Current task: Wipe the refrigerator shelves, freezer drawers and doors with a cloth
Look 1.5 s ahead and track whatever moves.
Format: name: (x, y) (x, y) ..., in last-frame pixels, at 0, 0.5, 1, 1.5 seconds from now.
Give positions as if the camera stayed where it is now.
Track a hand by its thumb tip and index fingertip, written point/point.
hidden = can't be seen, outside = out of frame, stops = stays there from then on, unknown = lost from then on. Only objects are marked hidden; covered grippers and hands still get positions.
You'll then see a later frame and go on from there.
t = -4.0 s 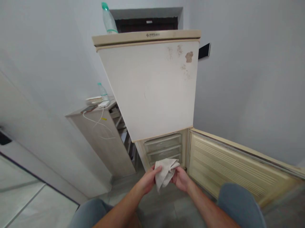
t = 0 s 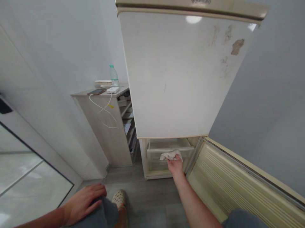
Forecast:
light grey cloth: (171, 155) (174, 170) (177, 181) (173, 164)
white plastic freezer drawer: (170, 148) (168, 160) (161, 160) (155, 156)
left hand: (103, 201)/(106, 197) (140, 167)/(142, 167) (147, 171)/(148, 172) (147, 172)/(147, 172)
right hand: (175, 152)/(174, 153) (179, 167)/(179, 168) (182, 178)/(183, 181) (178, 155)/(178, 155)

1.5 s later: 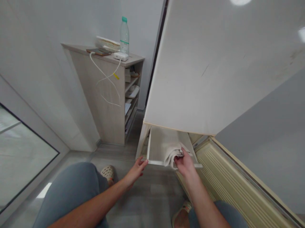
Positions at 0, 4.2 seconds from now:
light grey cloth: (173, 155) (163, 143)
right hand: (179, 149)/(179, 148) (161, 139)/(160, 138)

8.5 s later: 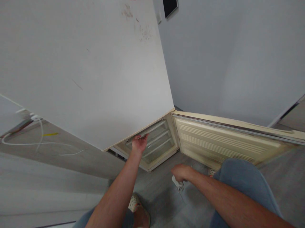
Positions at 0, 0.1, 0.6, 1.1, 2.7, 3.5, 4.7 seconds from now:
light grey cloth: (178, 183) (177, 184) (176, 183) (177, 176) (148, 160) (143, 153) hidden
white plastic freezer drawer: (155, 145) (155, 145) (153, 145) (154, 147) (155, 151) (160, 154) (160, 153)
left hand: (142, 137)/(142, 134) (146, 142)/(144, 140) (152, 148)/(150, 146) (156, 156)/(154, 155) (160, 175)/(157, 167) (161, 179)/(163, 174) (161, 180)/(163, 174)
right hand: (181, 182)/(177, 180) (180, 181)/(176, 180) (179, 182)/(175, 179) (179, 174)/(176, 173) (150, 156)/(150, 155) (141, 148)/(143, 147) (141, 154)/(140, 154)

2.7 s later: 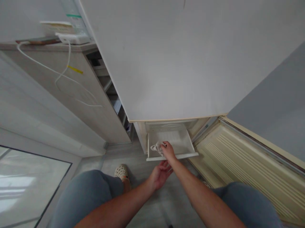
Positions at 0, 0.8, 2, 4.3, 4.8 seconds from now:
light grey cloth: (158, 148) (153, 137) hidden (158, 160) (164, 160)
white plastic freezer drawer: (171, 144) (174, 149) (173, 148) (172, 147) (168, 150)
left hand: (167, 170)/(166, 161) (168, 175)/(170, 170) stops
right hand: (161, 145)/(161, 144) (153, 132)/(155, 132) (150, 137)/(148, 136) (157, 159)/(155, 160) (162, 134)/(160, 132)

